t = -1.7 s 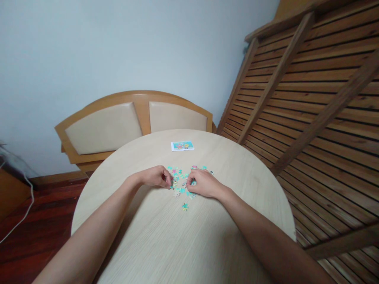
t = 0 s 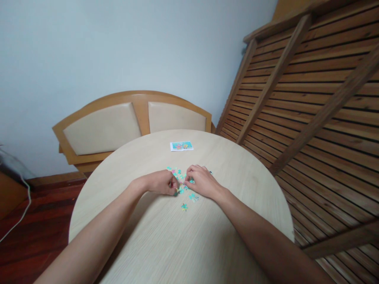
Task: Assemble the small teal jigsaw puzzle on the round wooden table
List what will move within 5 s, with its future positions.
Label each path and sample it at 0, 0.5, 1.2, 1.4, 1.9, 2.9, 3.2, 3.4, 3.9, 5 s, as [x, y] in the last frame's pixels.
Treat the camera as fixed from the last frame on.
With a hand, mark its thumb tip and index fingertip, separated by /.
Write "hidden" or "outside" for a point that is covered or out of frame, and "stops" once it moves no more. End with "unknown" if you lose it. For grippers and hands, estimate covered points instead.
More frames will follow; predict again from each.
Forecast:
small teal jigsaw puzzle pieces: [184, 186] [184, 188] [190, 184] [189, 184] [184, 186] [191, 185] [191, 185] [194, 184] [186, 186] [187, 188]
left hand: [172, 192]/[172, 195] [181, 182]/[178, 186] [180, 177]/[181, 178] [181, 178]/[182, 175] [179, 180]/[174, 164] [194, 196]/[192, 171] [194, 186]/[191, 167] [194, 188]/[196, 173] [179, 176]/[182, 166] [188, 187]/[189, 175]
right hand: [185, 182]/[187, 182] [182, 179]/[183, 181] [200, 173]/[201, 174] [194, 179]/[195, 170] [183, 194]/[184, 173] [196, 173]/[198, 163] [191, 175]/[187, 166] [197, 170]/[197, 161] [181, 190]/[186, 172] [188, 180]/[192, 168]

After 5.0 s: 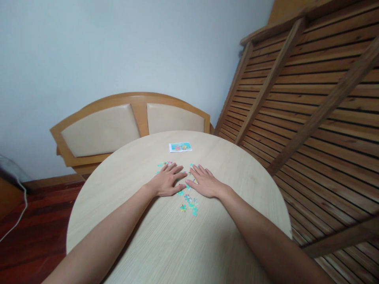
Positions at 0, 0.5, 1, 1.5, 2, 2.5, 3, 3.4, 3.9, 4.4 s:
small teal jigsaw puzzle pieces: [185, 189] [187, 186] [183, 184] [185, 181] [188, 179] [184, 178] [183, 179] [185, 180] [187, 179] [188, 179]
left hand: [186, 187]/[188, 176] [183, 181]/[187, 170] [179, 175]/[176, 164] [184, 182]/[180, 167] [189, 183]/[182, 168] [172, 180]/[171, 166] [177, 180]/[182, 171] [180, 184]/[185, 173] [184, 182]/[186, 173] [185, 191]/[189, 175]
right hand: [186, 180]/[190, 169] [182, 186]/[192, 167] [179, 193]/[185, 171] [193, 180]/[198, 165] [191, 186]/[193, 167] [196, 176]/[198, 165] [187, 179]/[186, 168] [186, 188]/[186, 170] [190, 183]/[192, 166] [187, 186]/[192, 167]

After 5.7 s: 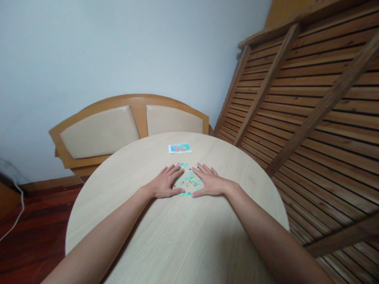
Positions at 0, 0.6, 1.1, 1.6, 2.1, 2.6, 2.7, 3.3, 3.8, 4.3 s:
small teal jigsaw puzzle pieces: [187, 181] [187, 181] [185, 177] [183, 170] [186, 165] [185, 167] [185, 168] [187, 168] [184, 167] [182, 165]
left hand: [185, 192]/[184, 171] [182, 197]/[184, 172] [183, 180]/[181, 166] [180, 169]/[179, 162] [178, 167]/[179, 158] [183, 175]/[178, 160] [182, 171]/[177, 158] [180, 175]/[177, 165] [172, 174]/[174, 169] [178, 180]/[177, 169]
right hand: [193, 198]/[193, 168] [188, 188]/[191, 167] [183, 194]/[187, 169] [177, 180]/[181, 162] [190, 157]/[186, 157] [194, 160]/[193, 158] [192, 163]/[192, 159] [196, 170]/[197, 163] [199, 172]/[197, 165] [182, 189]/[183, 172]

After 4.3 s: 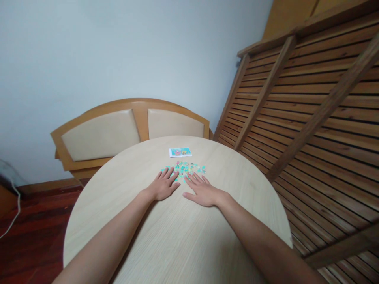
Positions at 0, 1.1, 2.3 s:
left hand: [179, 184]/[178, 173] [185, 191]/[185, 191] [179, 183]/[182, 182]
right hand: [183, 194]/[184, 176] [189, 190]/[185, 178] [199, 181]/[195, 183]

